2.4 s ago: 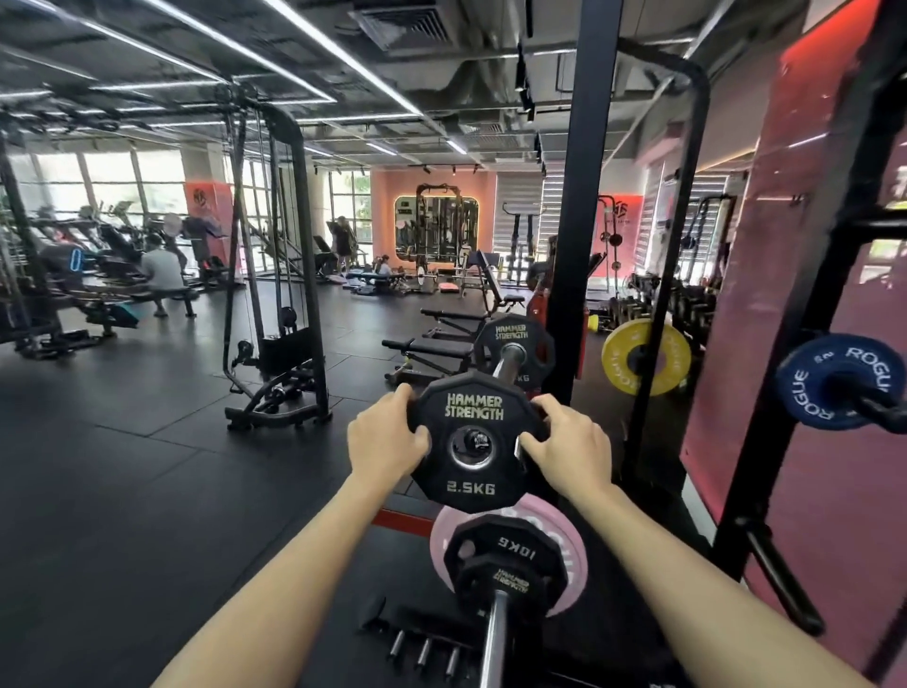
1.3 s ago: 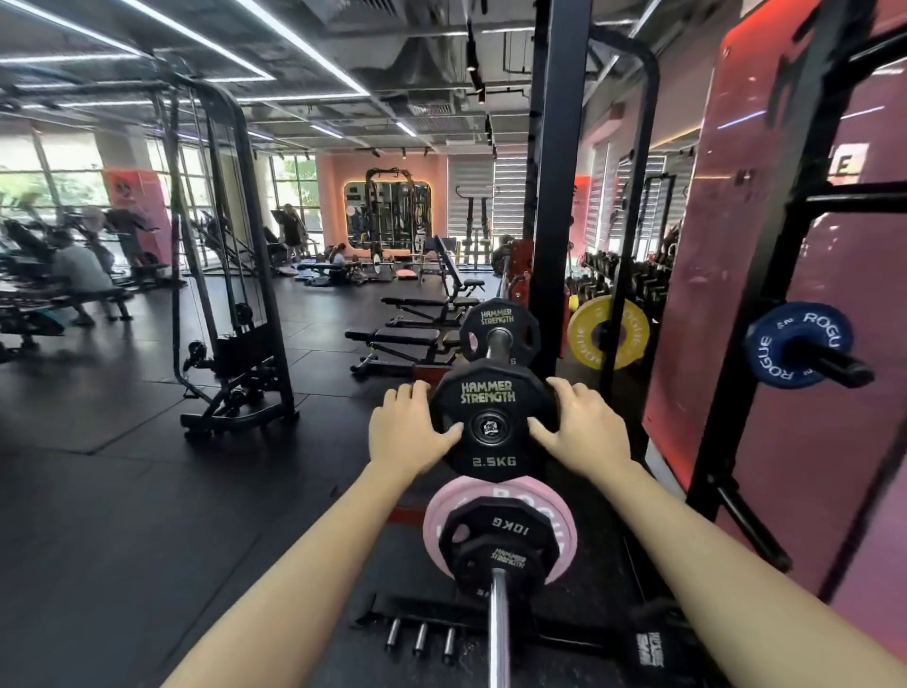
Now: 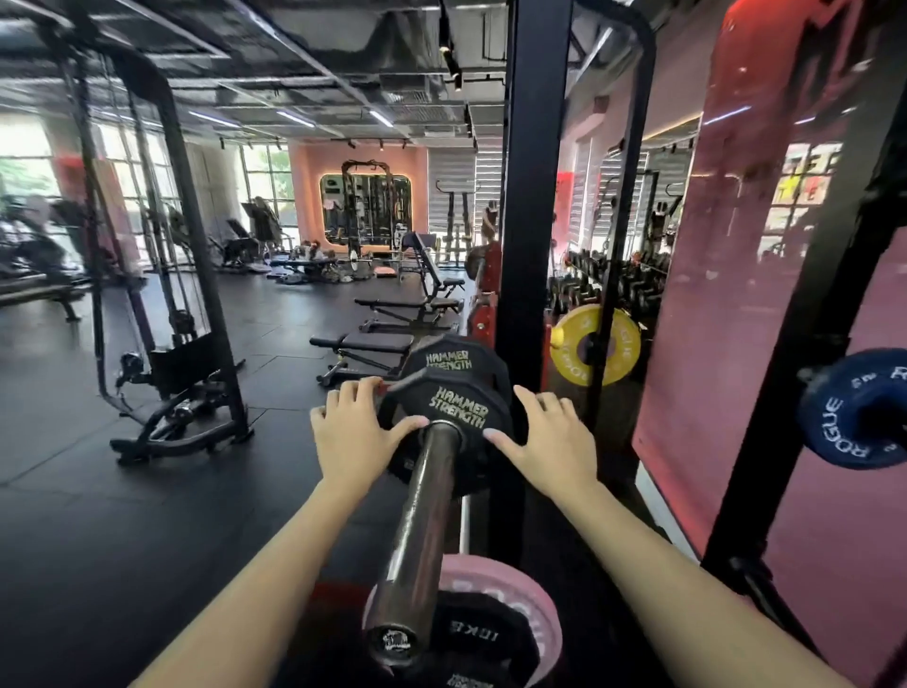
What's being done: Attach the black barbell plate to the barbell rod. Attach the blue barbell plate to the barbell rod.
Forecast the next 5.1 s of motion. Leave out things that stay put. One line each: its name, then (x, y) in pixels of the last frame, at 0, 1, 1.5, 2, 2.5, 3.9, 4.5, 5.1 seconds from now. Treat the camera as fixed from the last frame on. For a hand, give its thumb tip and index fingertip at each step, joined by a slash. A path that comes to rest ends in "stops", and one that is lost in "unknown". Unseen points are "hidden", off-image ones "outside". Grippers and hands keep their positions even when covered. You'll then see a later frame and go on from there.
black 2.5 kg barbell plate: (448, 430) (458, 392) stops
left hand: (427, 417)/(376, 390) (421, 397)/(379, 370) (416, 411)/(375, 379) (382, 565)/(336, 504) outside outside outside (890, 405)/(846, 373)
right hand: (491, 425)/(524, 383) (491, 399)/(528, 373) (483, 421)/(526, 390) (486, 581)/(543, 510) outside unknown

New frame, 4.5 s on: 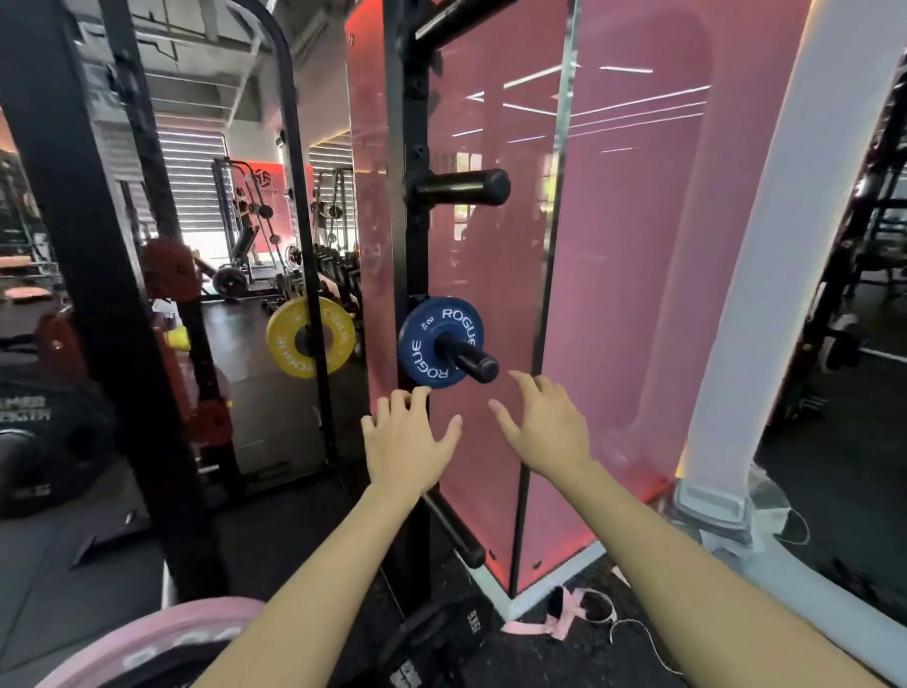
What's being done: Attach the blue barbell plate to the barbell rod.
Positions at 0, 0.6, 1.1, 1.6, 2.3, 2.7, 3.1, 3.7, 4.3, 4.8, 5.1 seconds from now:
blue Rogue barbell plate: (441, 342) (441, 342) (444, 341) (477, 359) (554, 434) (482, 545) outside outside outside outside outside
left hand: (455, 415)/(423, 391) (437, 337)/(413, 320) (440, 328)/(401, 319) (469, 347)/(430, 337) (547, 423)/(485, 409) (463, 549)/(374, 544) outside outside outside outside outside
right hand: (496, 401)/(515, 372) (483, 328)/(492, 314) (468, 325)/(477, 320) (502, 339)/(509, 332) (594, 409)/(601, 393) (517, 507)/(520, 469) (149, 678)/(197, 599) outside outside outside outside/(27, 516)

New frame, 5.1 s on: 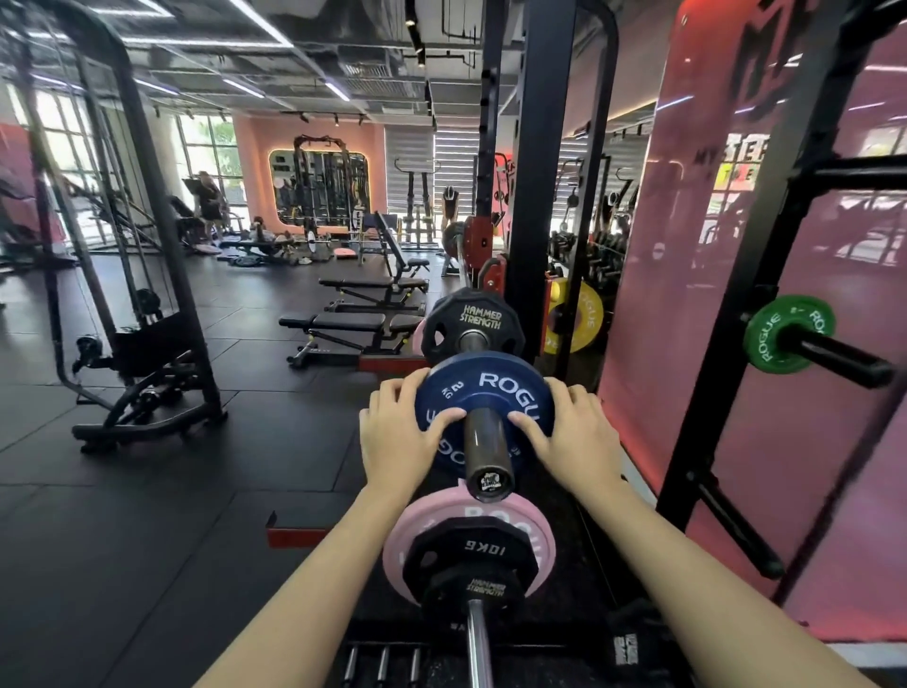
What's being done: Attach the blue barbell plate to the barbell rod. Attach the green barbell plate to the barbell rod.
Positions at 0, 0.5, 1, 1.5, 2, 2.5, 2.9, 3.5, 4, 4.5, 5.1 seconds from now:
blue Rogue barbell plate: (483, 414) (475, 360) (474, 347) stops
left hand: (458, 402)/(422, 370) (458, 347)/(429, 323) (457, 335)/(415, 318) (447, 370)/(413, 351) (450, 408)/(417, 380) (565, 570)/(513, 508) (824, 599)/(746, 514) outside outside outside/(893, 355) (786, 315)/(753, 298)
right hand: (515, 410)/(550, 380) (501, 352)/(531, 326) (497, 338)/(533, 314) (501, 374)/(532, 350) (519, 419)/(550, 388) (628, 574)/(661, 516) outside outside outside outside (850, 324)/(857, 312)

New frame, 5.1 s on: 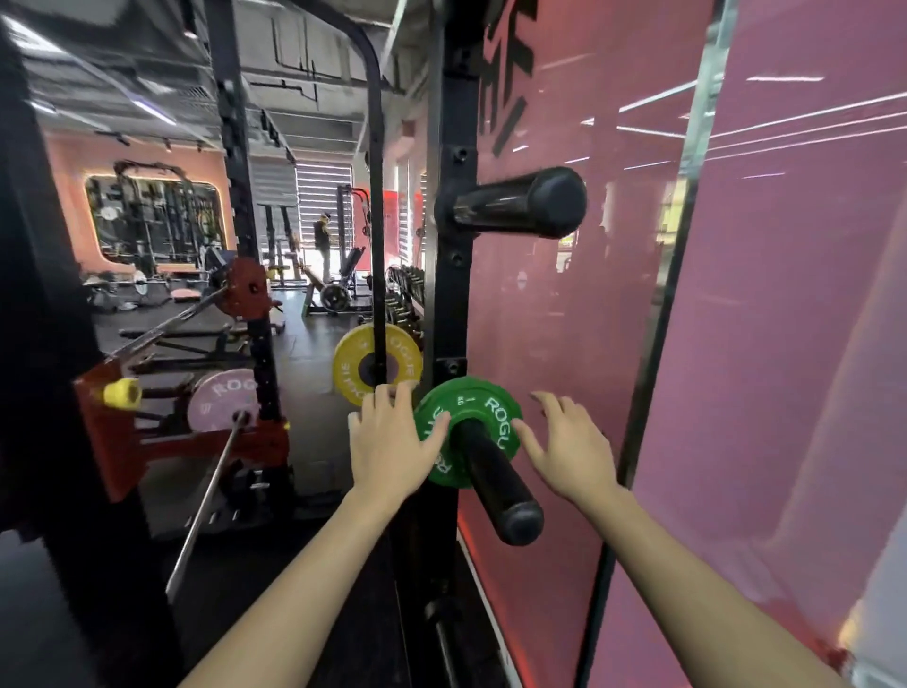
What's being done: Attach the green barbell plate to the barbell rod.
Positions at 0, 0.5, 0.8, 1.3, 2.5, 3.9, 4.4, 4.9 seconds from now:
green Rogue barbell plate: (466, 431) (467, 430) (475, 448) (524, 533) hidden hidden outside outside
left hand: (442, 410)/(409, 383) (449, 412)/(413, 405) (456, 435)/(416, 433) (500, 523)/(439, 527) unknown
right hand: (517, 419)/(535, 395) (491, 415)/(510, 401) (502, 428)/(520, 415) (567, 514)/(586, 492) unknown

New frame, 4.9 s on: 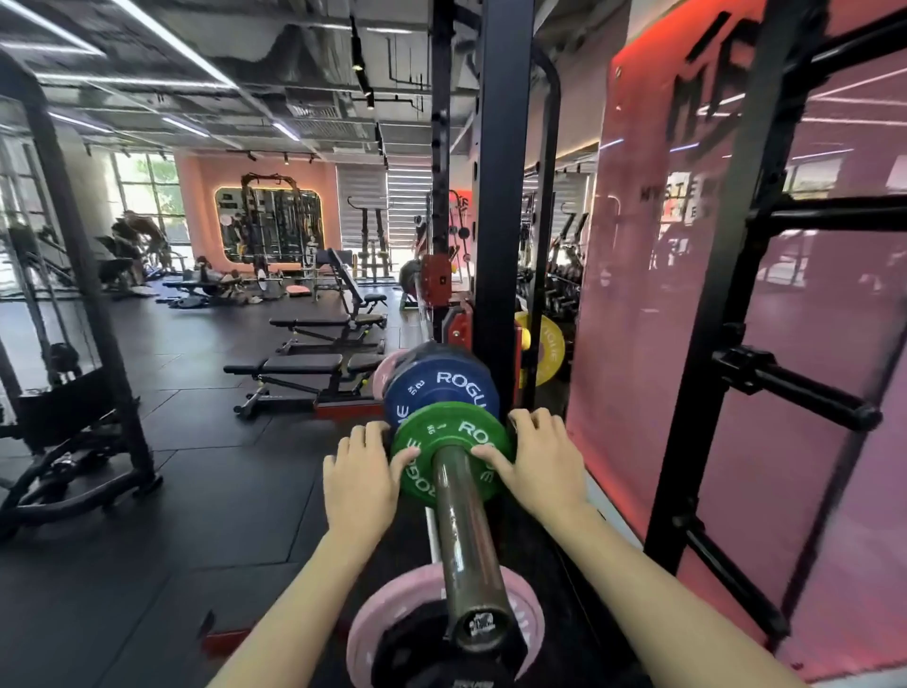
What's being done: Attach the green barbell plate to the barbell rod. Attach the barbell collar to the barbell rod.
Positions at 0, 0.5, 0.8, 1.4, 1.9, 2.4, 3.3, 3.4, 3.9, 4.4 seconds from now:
green Rogue barbell plate: (451, 454) (443, 418) stops
left hand: (415, 446)/(383, 440) (413, 408)/(368, 393) (416, 406)/(371, 387) (412, 484)/(373, 456) (451, 655)/(402, 584) outside outside/(895, 496) outside/(882, 482) outside/(865, 397) (795, 411)/(769, 386)
right hand: (477, 445)/(518, 422) (463, 406)/(504, 388) (467, 405)/(501, 386) (485, 478)/(512, 449) (525, 631)/(550, 561) outside outside outside outside (870, 422)/(870, 399)

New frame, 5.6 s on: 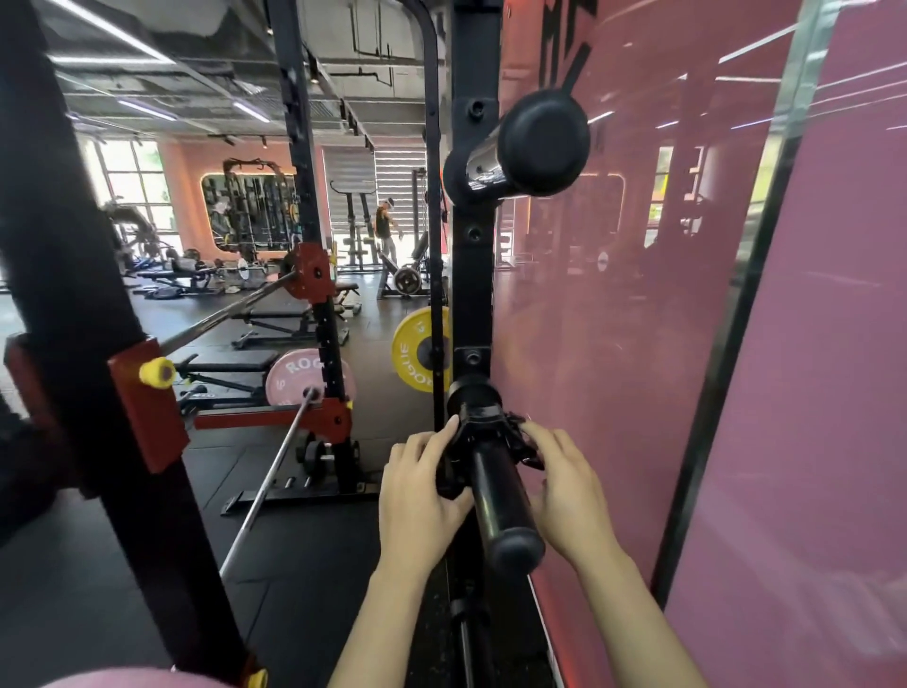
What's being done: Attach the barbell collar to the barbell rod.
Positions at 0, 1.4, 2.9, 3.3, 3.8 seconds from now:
black barbell collar: (486, 441) hidden hidden outside outside

